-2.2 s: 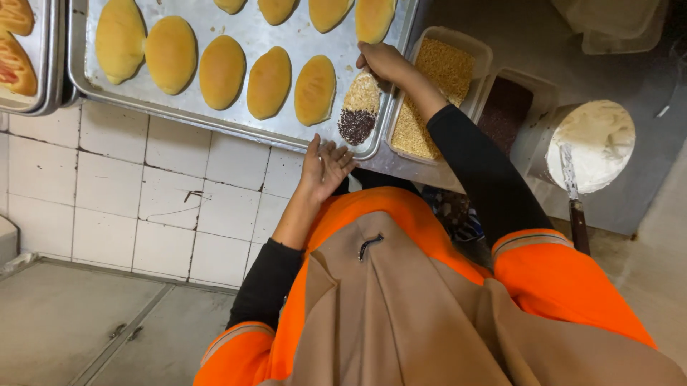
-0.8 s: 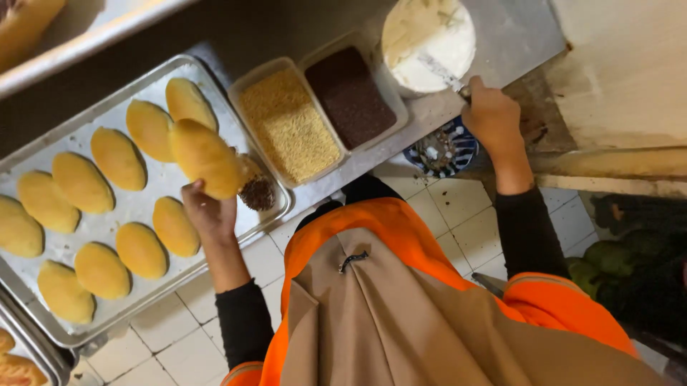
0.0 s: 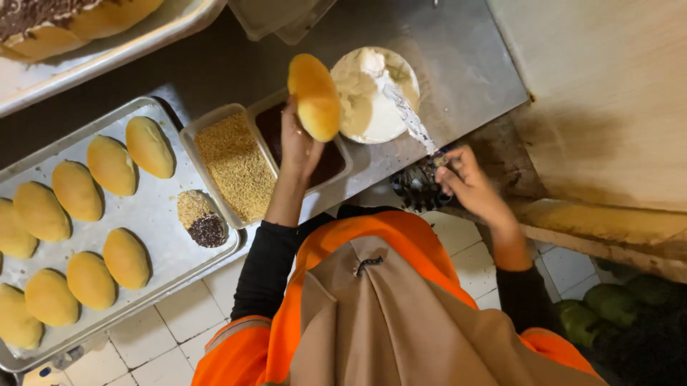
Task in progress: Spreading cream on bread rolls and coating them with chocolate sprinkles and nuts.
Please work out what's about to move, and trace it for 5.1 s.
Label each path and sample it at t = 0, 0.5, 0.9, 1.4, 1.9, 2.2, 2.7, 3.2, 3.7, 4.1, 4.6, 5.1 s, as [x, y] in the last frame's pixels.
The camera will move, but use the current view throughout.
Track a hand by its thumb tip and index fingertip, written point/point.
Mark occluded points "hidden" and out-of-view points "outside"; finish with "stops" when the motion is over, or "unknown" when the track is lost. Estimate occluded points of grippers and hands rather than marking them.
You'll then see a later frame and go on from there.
oval bread roll: [315, 98] [338, 83] [353, 99] [349, 103] [343, 106] [338, 106] [343, 111] [339, 116] [345, 122] [336, 116] stops
icing spatula with wooden handle: [423, 137] [413, 142] [420, 125] [418, 123] [424, 124] [413, 162] [416, 157] [418, 156] [423, 150] [429, 147] stops
left hand: [290, 101]/[308, 90] [308, 84]/[334, 69] [316, 94]/[346, 84] [315, 100]/[344, 92] [312, 99]/[343, 93] [307, 101]/[338, 92] [310, 111]/[331, 93] [305, 117]/[333, 101] [311, 116]/[346, 108] [299, 114]/[335, 101] [309, 111]/[320, 86] [308, 113]/[322, 82]
right hand: [442, 168]/[445, 158] [442, 185]/[443, 178] [444, 159]/[445, 144] [444, 156]/[444, 143] [450, 157]/[452, 142] [446, 183]/[446, 172] [453, 174]/[450, 162] [453, 176]/[452, 163] [454, 175]/[453, 160] [463, 167]/[462, 156] [470, 162]/[469, 153] [472, 162]/[472, 154]

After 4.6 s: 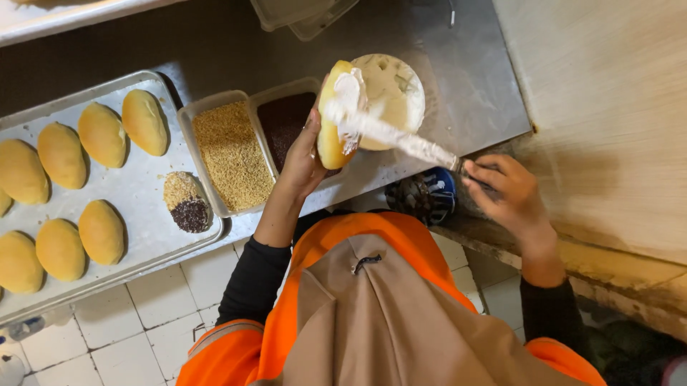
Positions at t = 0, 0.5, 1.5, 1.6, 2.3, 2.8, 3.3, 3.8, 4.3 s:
oval bread roll: [341, 115] [342, 112] [337, 103] [333, 102] [323, 100] [326, 101] [312, 93] [337, 111] [322, 105]
icing spatula with wooden handle: [432, 153] [431, 157] [431, 152] [428, 160] [440, 155] [439, 149] [417, 178] [408, 125] [429, 157]
left hand: [313, 107]/[328, 84] [312, 109]/[330, 81] [309, 100]/[341, 84] [305, 101]/[338, 85] [297, 102]/[322, 87] [302, 105]/[325, 86] [293, 100]/[318, 81] [310, 111]/[334, 90] [297, 111]/[321, 92]
right hand: [467, 178]/[467, 169] [468, 178]/[469, 170] [467, 170]/[464, 163] [464, 175]/[463, 171] [468, 179]/[472, 170] [457, 177]/[464, 168] [436, 201]/[442, 191] [432, 159]/[438, 145] [454, 179]/[456, 168]

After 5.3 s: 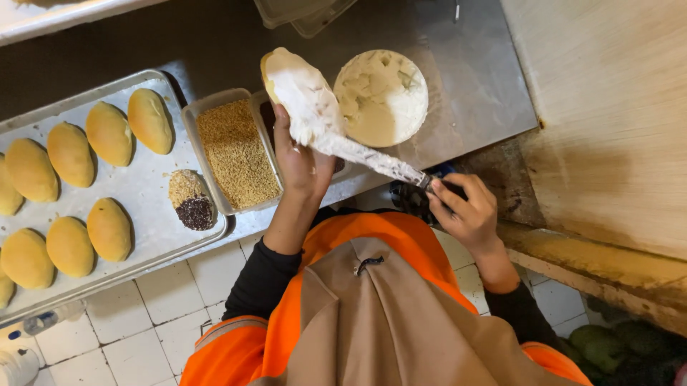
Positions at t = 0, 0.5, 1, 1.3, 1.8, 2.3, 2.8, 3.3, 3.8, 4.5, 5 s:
oval bread roll: [302, 99] [325, 105] [322, 133] [307, 152] [243, 152] [240, 152] [264, 151] [275, 144] stops
icing spatula with wooden handle: [401, 172] [405, 152] [405, 168] [406, 125] [401, 127] [388, 122] stops
left hand: [275, 110]/[299, 84] [303, 114]/[324, 96] [299, 138]/[321, 123] [278, 147]/[297, 132] [218, 156]/[242, 137] [214, 153]/[231, 139] [241, 151]/[259, 139] [260, 136]/[275, 131] [256, 135]/[272, 135] [249, 133]/[267, 141] [251, 128]/[271, 138]
right hand: [430, 189]/[433, 183] [423, 185]/[428, 173] [425, 187]/[428, 178] [426, 160]/[431, 151] [409, 142]/[413, 134] [290, 154]/[279, 101] [303, 139]/[298, 121] [282, 124]/[281, 115] [294, 122]/[287, 107] [312, 140]/[311, 123] [290, 129]/[285, 115]

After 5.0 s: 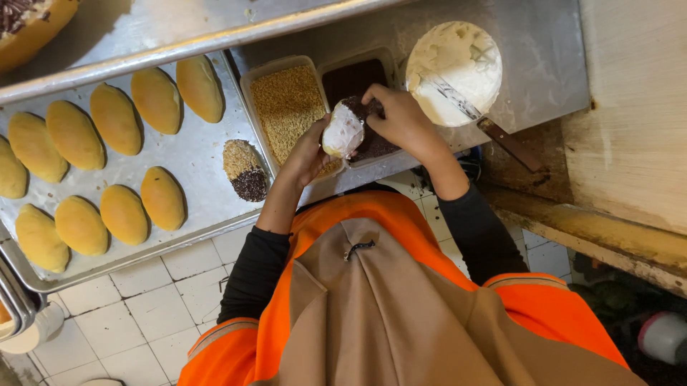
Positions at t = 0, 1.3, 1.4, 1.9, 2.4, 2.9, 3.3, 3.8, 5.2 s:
oval bread roll: [346, 128] [347, 128] [345, 129] [345, 129] [335, 133] [346, 138] [350, 136] [355, 137] [236, 152]
left hand: [329, 115]/[342, 123] [319, 119]/[338, 126] [320, 116]/[340, 123] [320, 118]/[339, 124] [309, 125]/[328, 129] [322, 125]/[342, 131] [328, 121]/[345, 132] [337, 125]/[356, 126] [191, 153]/[216, 132]
right hand: [374, 120]/[368, 104] [382, 107]/[365, 91] [378, 114]/[355, 95] [385, 98]/[344, 93] [348, 108]/[344, 85] [376, 85]/[367, 82] [379, 105]/[351, 101] [378, 90]/[362, 81] [308, 118]/[295, 103]

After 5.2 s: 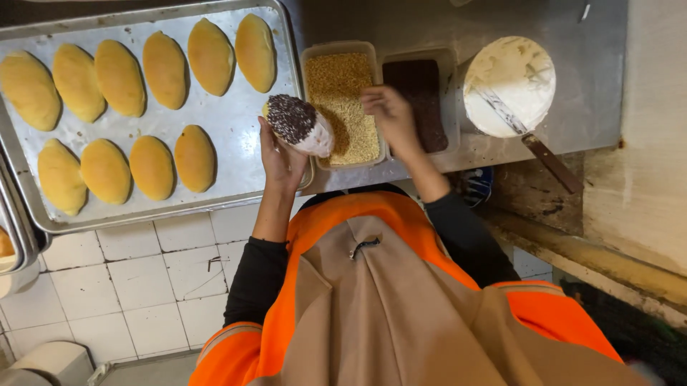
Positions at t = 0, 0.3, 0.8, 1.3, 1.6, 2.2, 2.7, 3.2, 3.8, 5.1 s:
oval bread roll: [299, 124] [295, 115] [302, 112] [318, 111] [313, 111] [310, 110] [313, 111] [306, 116] [322, 119] [310, 119]
left hand: [257, 116]/[284, 101] [243, 112]/[267, 94] [245, 115]/[264, 98] [268, 121]/[277, 98] [266, 115]/[274, 98] [265, 116]/[274, 101] [270, 116]/[282, 98] [262, 120]/[274, 101] [282, 114]/[302, 100] [268, 117]/[284, 104]
right hand: [373, 105]/[365, 88] [323, 139]/[322, 97] [337, 109]/[362, 92] [338, 113]/[331, 91] [338, 119]/[347, 92] [347, 114]/[372, 99] [350, 112]/[356, 88] [339, 139]/[340, 109] [351, 104]/[328, 90] [344, 85]/[338, 87]

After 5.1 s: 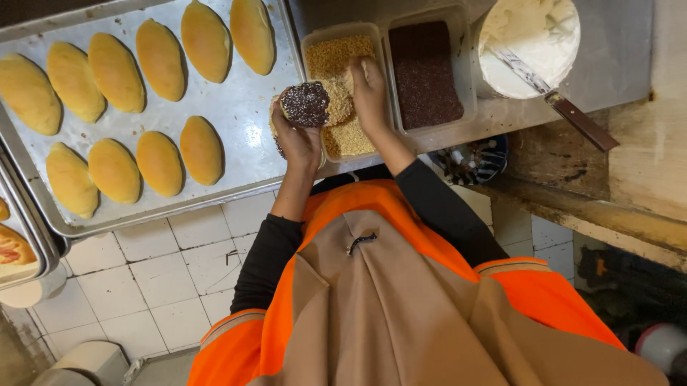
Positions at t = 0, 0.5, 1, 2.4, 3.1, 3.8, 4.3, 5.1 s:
oval bread roll: [316, 104] [324, 99] [315, 104] [239, 144] stops
oval bread roll: [202, 151] [202, 151] [202, 151] [202, 151] [196, 144] [226, 81] [372, 80] [433, 45]
icing spatula with wooden handle: [552, 95] [552, 95] [552, 95] [552, 95] [552, 95] [551, 107] [592, 118] [572, 111]
left hand: [276, 104]/[291, 88] [283, 97]/[302, 79] [271, 105]/[287, 95] [206, 197]/[204, 198] [201, 150]/[172, 154] [250, 98]/[242, 75] [395, 82]/[406, 71] [467, 51]/[469, 34]
right hand: [353, 61]/[345, 64] [371, 75]/[355, 63] [372, 84]/[363, 70] [280, 123]/[279, 114] [348, 126]/[327, 112] [559, 130]/[564, 117] [612, 141]/[603, 130] [587, 156]/[579, 135]

